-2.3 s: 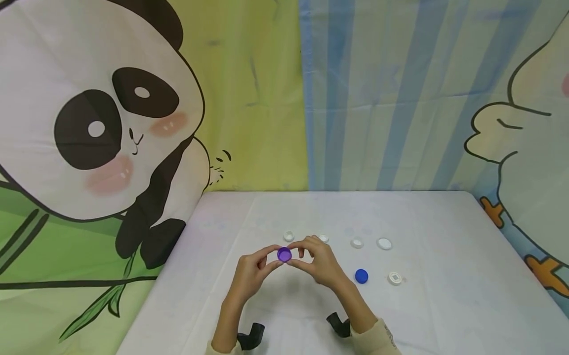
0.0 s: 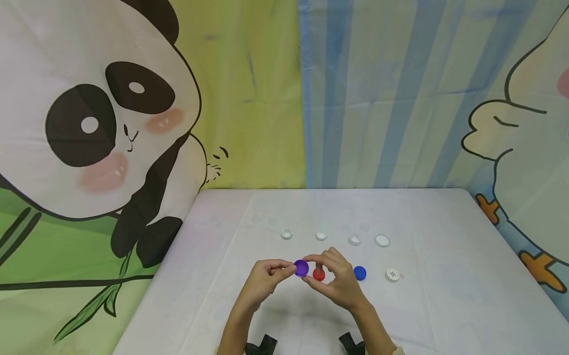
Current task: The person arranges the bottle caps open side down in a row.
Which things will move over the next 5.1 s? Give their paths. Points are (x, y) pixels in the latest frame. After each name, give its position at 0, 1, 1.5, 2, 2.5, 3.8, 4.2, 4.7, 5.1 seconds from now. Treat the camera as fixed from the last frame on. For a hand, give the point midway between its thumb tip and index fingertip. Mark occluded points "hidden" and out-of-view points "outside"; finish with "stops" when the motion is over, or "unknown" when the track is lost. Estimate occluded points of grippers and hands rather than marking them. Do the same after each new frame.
purple bottle cap: (300, 267) (300, 258) (302, 265) (304, 264) (301, 261) (277, 270) (279, 270) (279, 271) (282, 276)
left hand: (295, 271) (296, 265) (297, 268) (298, 269) (297, 268) (272, 273) (275, 273) (275, 274) (267, 252)
right hand: (302, 272) (305, 263) (306, 266) (307, 267) (304, 266) (278, 274) (280, 274) (280, 275) (287, 257)

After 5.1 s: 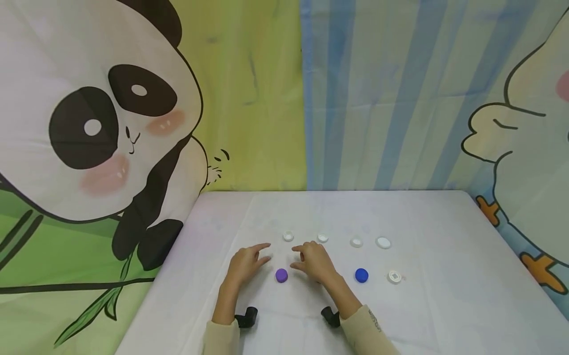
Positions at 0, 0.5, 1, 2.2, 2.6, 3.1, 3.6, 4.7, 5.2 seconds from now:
white bottle cap with blue logo: (288, 236) (288, 236) (289, 237) (311, 246) (316, 254) (318, 259) (317, 261) (315, 259) (318, 265)
left hand: (268, 254) (282, 229) (285, 238) (305, 247) (310, 255) (310, 257) (309, 264) (307, 263) (311, 268)
right hand: (289, 259) (291, 233) (291, 238) (311, 249) (316, 256) (319, 262) (318, 265) (321, 261) (319, 266)

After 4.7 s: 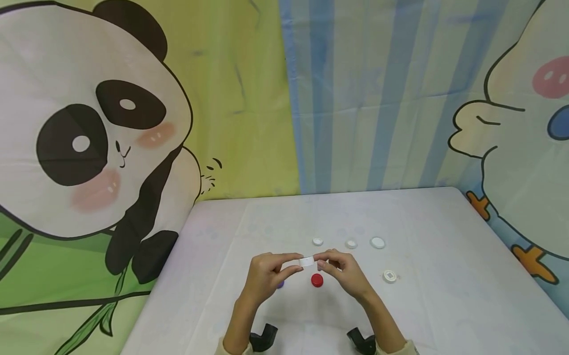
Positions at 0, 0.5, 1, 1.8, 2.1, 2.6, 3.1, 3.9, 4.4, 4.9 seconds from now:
white bottle cap with blue logo: (307, 261) (309, 267) (310, 262) (305, 262) (298, 250) (287, 233) (283, 238) stops
left hand: (299, 266) (303, 270) (302, 268) (302, 267) (294, 255) (284, 235) (281, 239) (280, 243) (279, 232) (308, 233)
right hand: (314, 264) (312, 269) (312, 266) (308, 266) (301, 254) (288, 236) (285, 240) (284, 244) (297, 233) (316, 232)

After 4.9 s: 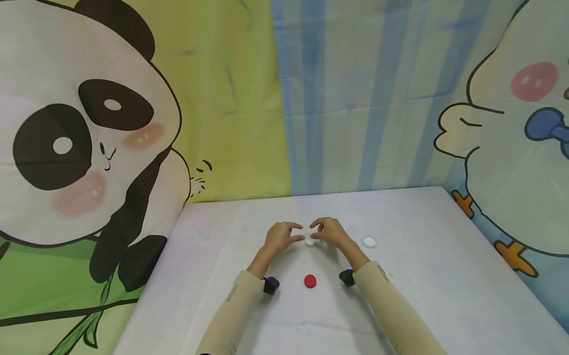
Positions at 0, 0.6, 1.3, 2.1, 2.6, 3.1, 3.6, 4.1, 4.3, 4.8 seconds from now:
white bottle cap with green print: (310, 241) (311, 240) (312, 233) (324, 251) (325, 276) (325, 278) (323, 282) (321, 280) (316, 270) (319, 271)
left hand: (300, 233) (308, 242) (308, 234) (313, 253) (319, 280) (316, 278) (312, 284) (310, 284) stops
right hand: (309, 233) (312, 242) (310, 234) (322, 253) (325, 280) (324, 282) (322, 286) (320, 284) (323, 278) (323, 277)

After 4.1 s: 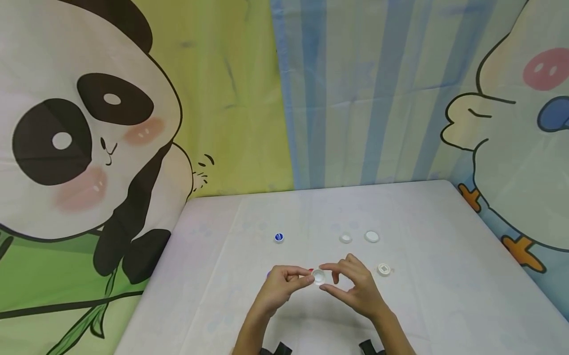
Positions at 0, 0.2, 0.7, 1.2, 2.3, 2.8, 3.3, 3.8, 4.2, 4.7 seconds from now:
white bottle cap with green print: (319, 277) (315, 268) (318, 269) (315, 274) (318, 269) (313, 238) (312, 230) (310, 235) stops
left hand: (311, 279) (310, 273) (311, 275) (311, 278) (312, 275) (307, 242) (307, 232) (306, 237) (307, 240) (307, 235)
right hand: (320, 280) (323, 274) (323, 273) (318, 277) (322, 275) (315, 242) (312, 233) (311, 238) (311, 241) (317, 235)

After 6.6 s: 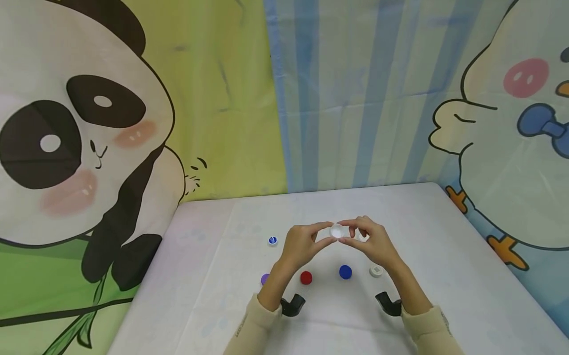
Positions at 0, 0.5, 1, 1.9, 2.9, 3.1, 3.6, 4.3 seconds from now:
plain white bottle cap: (337, 232) (329, 251) (328, 257) (327, 260) (329, 265) (330, 266) (328, 263) (335, 257)
left hand: (332, 233) (324, 253) (321, 258) (320, 262) (322, 270) (322, 271) (321, 268) (330, 260)
right hand: (339, 233) (331, 254) (330, 259) (328, 262) (331, 267) (331, 267) (331, 267) (338, 261)

